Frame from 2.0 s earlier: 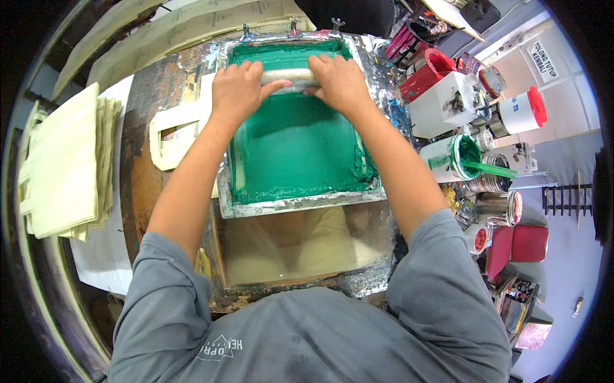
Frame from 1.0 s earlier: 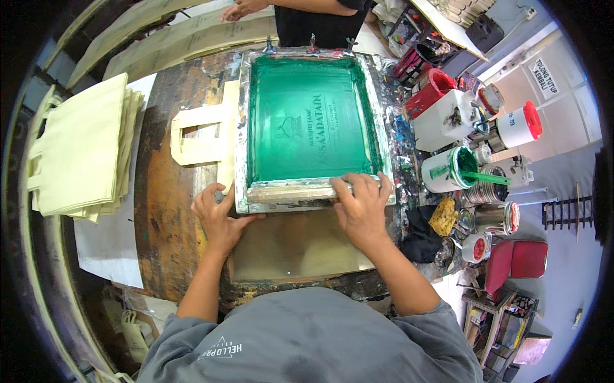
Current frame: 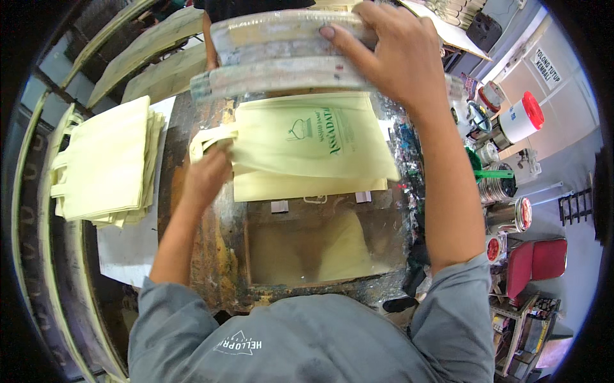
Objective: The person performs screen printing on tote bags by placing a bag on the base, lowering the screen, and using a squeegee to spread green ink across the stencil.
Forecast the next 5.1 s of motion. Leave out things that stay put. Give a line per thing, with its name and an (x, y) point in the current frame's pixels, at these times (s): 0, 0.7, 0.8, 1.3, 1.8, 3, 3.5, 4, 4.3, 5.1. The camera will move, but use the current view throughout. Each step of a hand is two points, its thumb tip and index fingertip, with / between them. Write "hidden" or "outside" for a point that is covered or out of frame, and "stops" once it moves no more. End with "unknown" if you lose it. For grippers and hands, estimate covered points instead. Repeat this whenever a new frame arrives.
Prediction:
wooden squeegee: (293, 34) (287, 30) (292, 28) (277, 36) (310, 138) (308, 86) (301, 75) (309, 84) (313, 113) (317, 205)
screen printing frame with green ink: (307, 79) (306, 69) (311, 64) (302, 61) (316, 138) (319, 143) stops
cream tote bag: (309, 136) (158, 137) (165, 139) (165, 139) hidden hidden hidden hidden hidden hidden
cream tote bag: (307, 189) (307, 189) (307, 189) (313, 149) (240, 153) stops
left hand: (228, 163)/(228, 156) (105, 155)/(96, 132) (300, 221)/(293, 173) (354, 232)/(345, 183) (281, 203)/(247, 168) (287, 234)/(252, 197) (305, 86)/(282, 59) (307, 88)/(280, 85) (311, 117)/(281, 113) (301, 231)/(265, 195)
right hand: (324, 35)/(365, 31) (323, 23)/(363, 23) (318, 18)/(363, 31) (317, 13)/(355, 16) (352, 155)/(351, 117) (334, 96)/(331, 72) (330, 81)/(326, 67) (328, 94)/(330, 74) (339, 124)/(336, 101) (356, 209)/(347, 187)

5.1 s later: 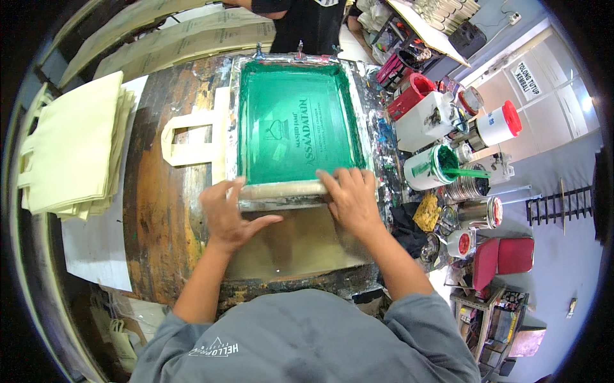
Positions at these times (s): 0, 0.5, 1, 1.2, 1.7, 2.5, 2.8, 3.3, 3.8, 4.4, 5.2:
wooden squeegee: (293, 191) (296, 178) (301, 38) (300, 12) (295, 13) (284, 7) (295, 7) (299, 144) (290, 174) (283, 71) (284, 82)
screen printing frame with green ink: (297, 126) (300, 122) (303, 91) (304, 65) (300, 65) (304, 40) (301, 42) (297, 123) (299, 126) (296, 134) (294, 136)
cream tote bag: (220, 136) (220, 136) (280, 136) (292, 125) (125, 125) (108, 14) (108, 14) hidden hidden hidden hidden
cream tote bag: hidden hidden (328, 164) (328, 164) (328, 164) (296, 133) (218, 140) stops
left hand: (277, 217)/(243, 178) (252, 204)/(214, 170) (234, 180)/(235, 155) (200, 154)/(212, 145) (42, 159)/(47, 137) (328, 225)/(318, 175) (304, 183)/(281, 144) (261, 210)/(224, 172) (262, 216)/(223, 176) (258, 220)/(222, 180) (283, 86)/(254, 83)
right hand: (332, 196)/(324, 173) (327, 189)/(330, 152) (330, 48)/(364, 26) (331, 15)/(369, 11) (337, 19)/(365, 5) outside outside (327, 167)/(335, 132) (320, 184)/(324, 164) (307, 84)/(311, 59) (300, 95)/(304, 74)

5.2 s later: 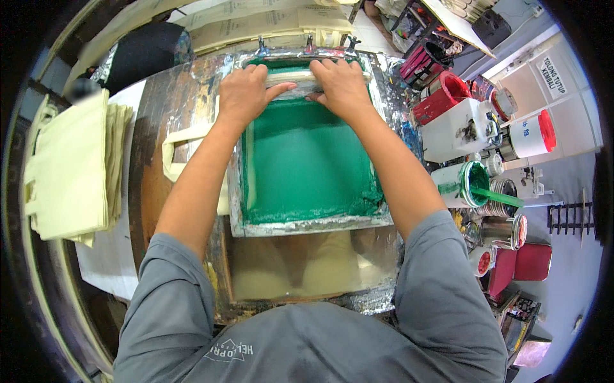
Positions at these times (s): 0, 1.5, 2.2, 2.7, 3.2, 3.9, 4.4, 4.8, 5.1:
wooden squeegee: (293, 81) (294, 142) outside outside (305, 1) (310, 12) (316, 12) (300, 3) outside
screen printing frame with green ink: (307, 144) (301, 115) (282, 42) (295, 46) (294, 49) (295, 60) (299, 61) (293, 48) (291, 38)
cream tote bag: (219, 168) (219, 168) (275, 125) (134, 128) (47, 81) (47, 81) hidden hidden hidden
cream tote bag: (69, 168) (69, 168) (69, 168) (69, 168) (69, 168) (71, 169) (73, 168) (82, 160) (74, 160)
left hand: (291, 87)/(257, 84) (234, 211)/(177, 165) (185, 150)/(186, 128) (65, 142)/(62, 131) (113, 220)/(94, 199) (100, 220)/(92, 194) (93, 215)/(92, 190) (49, 187)/(46, 168) (90, 201)/(89, 175)
right hand: (313, 95)/(315, 71) (327, 161)/(378, 130) outside/(392, 2) outside/(399, 9) outside (375, 13)/(406, 5) (380, 18)/(406, 9) (364, 3)/(402, 5) outside/(401, 4)

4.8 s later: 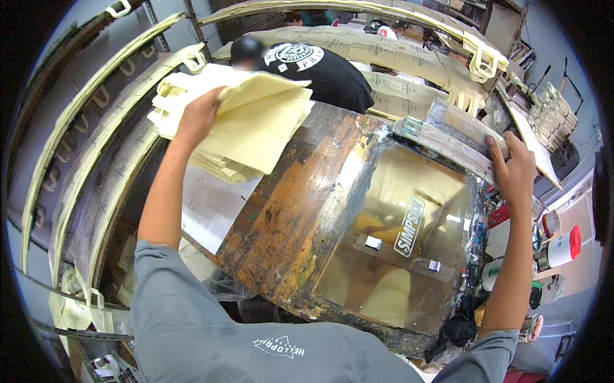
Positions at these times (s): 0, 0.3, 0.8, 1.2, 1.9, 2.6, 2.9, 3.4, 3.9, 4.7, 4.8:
wooden squeegee: (464, 126) (464, 123) (470, 134) (472, 130) (462, 129) (421, 214) (410, 237) (423, 176) (424, 153) (427, 193) (424, 204)
screen printing frame with green ink: (449, 146) (452, 142) (464, 164) (471, 161) (458, 157) (425, 202) (422, 205) (422, 209) (428, 209) stops
cream tote bag: (251, 117) (270, 111) (400, 195) (419, 204) (416, 208) (375, 186) stops
left hand: (219, 107)/(227, 93) (271, 146)/(290, 131) (412, 237)/(426, 228) (434, 276)/(441, 241) (426, 277)/(426, 230) (374, 255)/(361, 211) (371, 260)/(359, 215) (369, 263)/(355, 217) (413, 178)/(410, 141) (428, 197)/(407, 181) (424, 208)/(405, 192)
right hand: (491, 140)/(504, 143) (489, 133)/(504, 143) (481, 140)/(499, 149) (486, 131)/(502, 157) (480, 136)/(499, 157) (438, 237)/(450, 215) (429, 258)/(438, 240) (439, 194)/(445, 181) (438, 166)/(443, 150) (437, 209)/(442, 193) (435, 220)/(440, 204)

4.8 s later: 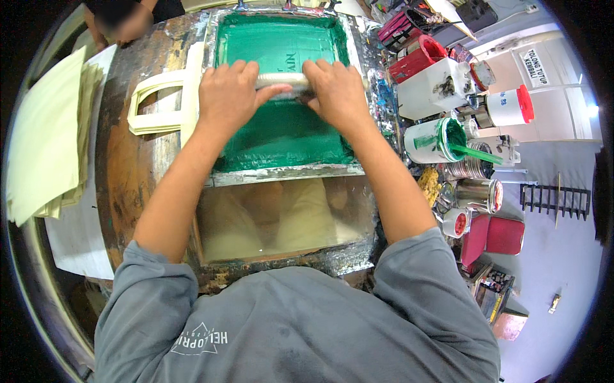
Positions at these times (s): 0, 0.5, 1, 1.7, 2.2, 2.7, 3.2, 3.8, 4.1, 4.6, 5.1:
wooden squeegee: (282, 83) (284, 133) (276, 164) outside outside outside outside (283, 101) (272, 145) (270, 31) (266, 11)
screen printing frame with green ink: (284, 94) (284, 94) (284, 94) (281, 38) outside outside outside (284, 81) (285, 84) (282, 93) (285, 86)
cream tote bag: (191, 99) (191, 99) (191, 99) (191, 99) (252, 69) (89, 128) (66, 78) (66, 78) hidden hidden hidden
cream tote bag: hidden hidden hidden (293, 142) (293, 142) (293, 142) (275, 98) (180, 103) stops
left hand: (282, 89)/(246, 81) (283, 141)/(250, 131) (223, 192)/(194, 155) (221, 142)/(205, 104) (150, 74)/(160, 56) (29, 191)/(22, 165) (314, 196)/(303, 141) (238, 178)/(197, 137) (241, 188)/(196, 144) (241, 194)/(197, 149) (272, 16)/outside
right hand: (310, 96)/(307, 74) (310, 143)/(315, 124) (290, 186)/(311, 157) outside outside outside outside (321, 125)/(335, 91) (307, 152)/(313, 133) (299, 44)/(306, 24) (286, 25)/(289, 5)

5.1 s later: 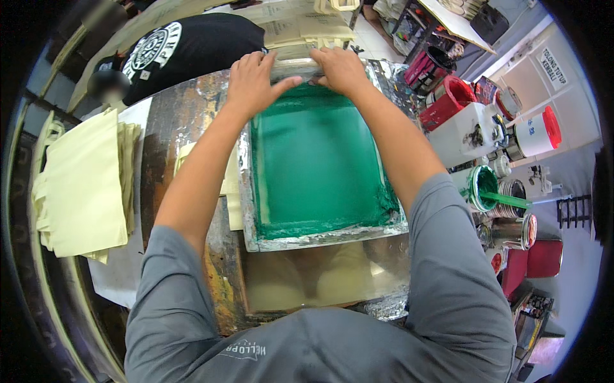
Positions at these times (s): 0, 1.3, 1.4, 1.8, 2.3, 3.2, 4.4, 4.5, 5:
wooden squeegee: (293, 69) (310, 227) (311, 230) (308, 197) (289, 62) (290, 26) (276, 19) (272, 16) (281, 29)
screen printing frame with green ink: (319, 158) (319, 158) (319, 158) (320, 146) (312, 114) (309, 81) (316, 56) (317, 53) (313, 59)
cream tote bag: (231, 182) (231, 182) (231, 182) (231, 182) (231, 182) (298, 174) hidden hidden hidden
cream tote bag: hidden hidden hidden hidden (343, 246) (343, 246) (343, 246) (318, 185) (315, 168)
left hand: (299, 77)/(272, 52) (272, 247)/(242, 215) (268, 248)/(243, 218) (252, 230)/(210, 194) (258, 214)/(260, 192) (209, 152)/(209, 146) (249, 244)/(245, 196) (340, 253)/(328, 200) (304, 202)/(261, 157)
right hand: (314, 80)/(313, 59) (352, 231)/(342, 212) (349, 234)/(339, 212) (325, 208)/(364, 162) (328, 69)/(386, 39) (335, 24)/(381, 6) outside outside outside

